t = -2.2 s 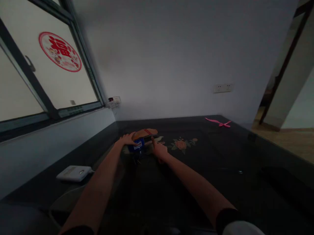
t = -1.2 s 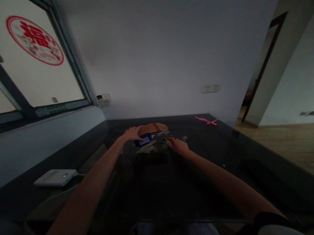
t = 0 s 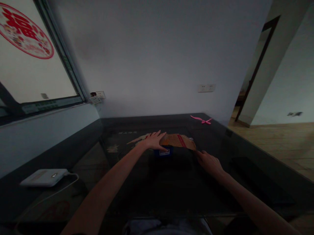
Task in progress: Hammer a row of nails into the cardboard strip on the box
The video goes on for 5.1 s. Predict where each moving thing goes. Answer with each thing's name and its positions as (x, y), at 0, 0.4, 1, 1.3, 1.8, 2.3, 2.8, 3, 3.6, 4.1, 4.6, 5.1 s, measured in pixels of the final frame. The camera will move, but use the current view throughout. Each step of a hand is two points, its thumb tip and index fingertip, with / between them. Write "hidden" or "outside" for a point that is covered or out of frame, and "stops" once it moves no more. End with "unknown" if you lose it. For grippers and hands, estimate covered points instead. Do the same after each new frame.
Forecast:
wooden-handled hammer: (197, 153) (197, 153) (194, 153) (193, 153) (195, 153) (195, 153) (195, 152) (195, 152) (191, 151) (199, 161) stops
left hand: (167, 152)/(166, 133) (167, 148)/(166, 133) (129, 152)/(132, 148) (133, 159)/(136, 150) (144, 169)/(149, 159) (164, 180)/(171, 170) (170, 178)/(176, 167) (170, 180)/(176, 168) (158, 158)/(159, 160) (157, 158)/(156, 147) (157, 161)/(157, 150) (156, 160)/(156, 152)
right hand: (199, 157)/(194, 151) (198, 158)/(193, 150) (198, 158)/(193, 151) (198, 158)/(193, 151) (197, 158)/(193, 151) (197, 158)/(194, 150) (197, 158)/(192, 148) (197, 158)/(193, 148) (190, 158)/(187, 150) (173, 157)/(172, 146) (174, 161)/(173, 150) (175, 161)/(174, 151)

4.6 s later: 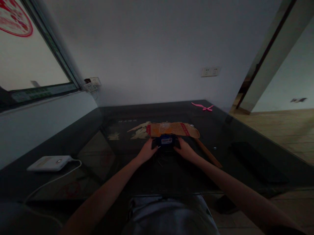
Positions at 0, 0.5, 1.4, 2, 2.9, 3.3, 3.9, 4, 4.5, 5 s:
wooden-handled hammer: (204, 148) (204, 148) (204, 148) (204, 148) (201, 142) (204, 138) (202, 138) (203, 138) (197, 130) (181, 109)
thin metal nail: hidden hidden hidden (151, 149) (144, 150) (156, 119) (156, 124) stops
left hand: (158, 147)/(157, 137) (157, 146)/(157, 138) (157, 150)/(158, 149) (152, 148)/(149, 150) (145, 153)/(145, 154) (155, 120)/(157, 117) (156, 123)/(155, 123) stops
right hand: (175, 147)/(174, 136) (176, 146)/(174, 137) (199, 146)/(198, 138) (197, 145)/(198, 141) (200, 146)/(201, 144) (205, 141)/(204, 139) (204, 142)/(203, 140) (204, 142)/(203, 139) (206, 138)/(204, 136) (197, 125)/(196, 125)

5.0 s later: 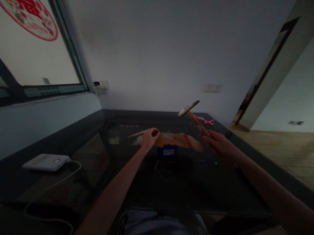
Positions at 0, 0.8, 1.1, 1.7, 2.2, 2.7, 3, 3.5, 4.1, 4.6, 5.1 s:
wooden-handled hammer: (199, 125) (177, 133) (178, 130) (178, 130) (178, 131) (177, 134) (183, 129) (198, 134) stops
thin metal nail: hidden hidden hidden hidden hidden hidden hidden hidden hidden (155, 162) (160, 147)
left hand: (159, 134)/(159, 133) (159, 134)/(159, 134) (159, 134)/(158, 134) (159, 134)/(159, 134) (159, 134)/(159, 134) (159, 134)/(159, 134) (160, 134)/(159, 134) (153, 134)/(154, 132) (157, 164)/(155, 164) (151, 162)/(152, 164) (159, 151)/(160, 147)
right hand: (202, 138)/(200, 138) (183, 140)/(187, 143) (183, 140)/(186, 143) (183, 139)/(186, 142) (183, 140)/(185, 142) (183, 141)/(185, 143) (185, 140)/(185, 141) (194, 146)/(193, 144) stops

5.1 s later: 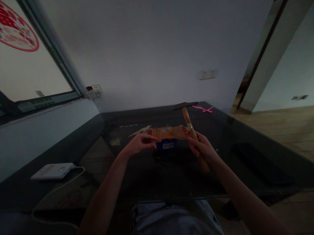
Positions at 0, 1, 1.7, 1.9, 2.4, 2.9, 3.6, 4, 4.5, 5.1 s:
wooden-handled hammer: (190, 126) (187, 129) (178, 122) (177, 122) (176, 126) (174, 122) (172, 125) stops
thin metal nail: (156, 142) (159, 128) stops
left hand: (156, 146)/(157, 142) (159, 128)/(159, 127) (159, 129)/(159, 128) (159, 130)/(159, 129) (159, 130)/(160, 129) (158, 130)/(157, 126) (157, 130)/(156, 129) stops
right hand: (188, 138)/(187, 135) (185, 141)/(184, 137) (181, 134)/(181, 132) (182, 133)/(184, 132) (182, 135)/(184, 134) (180, 133)/(183, 132) (178, 135)/(180, 134) stops

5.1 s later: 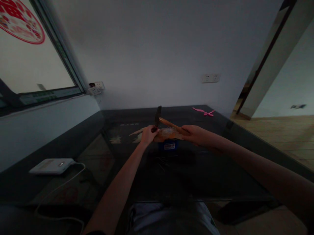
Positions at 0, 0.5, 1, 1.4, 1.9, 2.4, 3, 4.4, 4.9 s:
wooden-handled hammer: (176, 127) (176, 128) (176, 126) (178, 125) (176, 130) (176, 127) (190, 127) (194, 131) (194, 131)
left hand: (158, 130)/(158, 129) (159, 131)/(159, 130) (159, 131)/(159, 130) (159, 131)/(159, 130) (159, 131)/(159, 130) (159, 131)/(159, 130) (160, 130)/(160, 129) (165, 156)/(169, 154) (171, 155)/(172, 156)
right hand: (180, 137)/(181, 137) (181, 138)/(181, 137) (181, 138)/(182, 136) (183, 137)/(183, 136) (181, 138)/(180, 137) (181, 138)/(180, 137) (191, 140)/(189, 137) (193, 144)/(191, 139) (193, 143)/(190, 137)

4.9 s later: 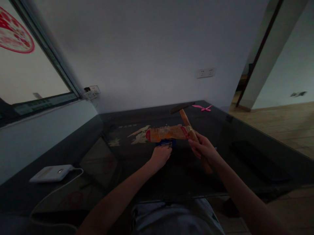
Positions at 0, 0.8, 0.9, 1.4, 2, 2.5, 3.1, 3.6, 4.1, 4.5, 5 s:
wooden-handled hammer: (189, 128) (189, 129) (189, 129) (189, 129) (188, 129) (188, 130) (187, 131) (186, 131) (186, 132) (183, 125) (179, 121)
thin metal nail: hidden (175, 154) (175, 153) (168, 142) (159, 132) (159, 125) (160, 128) stops
left hand: (169, 154)/(170, 154) (172, 154)/(176, 155) (174, 153)/(176, 153) (167, 142)/(168, 141) (159, 131)/(159, 130) (159, 124)/(158, 124) (159, 127)/(159, 127) (160, 127)/(160, 127) stops
right hand: (188, 141)/(185, 135) (188, 140)/(186, 136) (188, 140)/(186, 136) (188, 141)/(187, 137) (187, 141)/(186, 138) (187, 141)/(185, 138) (186, 142)/(185, 138) (185, 142)/(184, 139) (184, 143)/(184, 140) (184, 137)/(185, 134) (184, 132)/(188, 131)

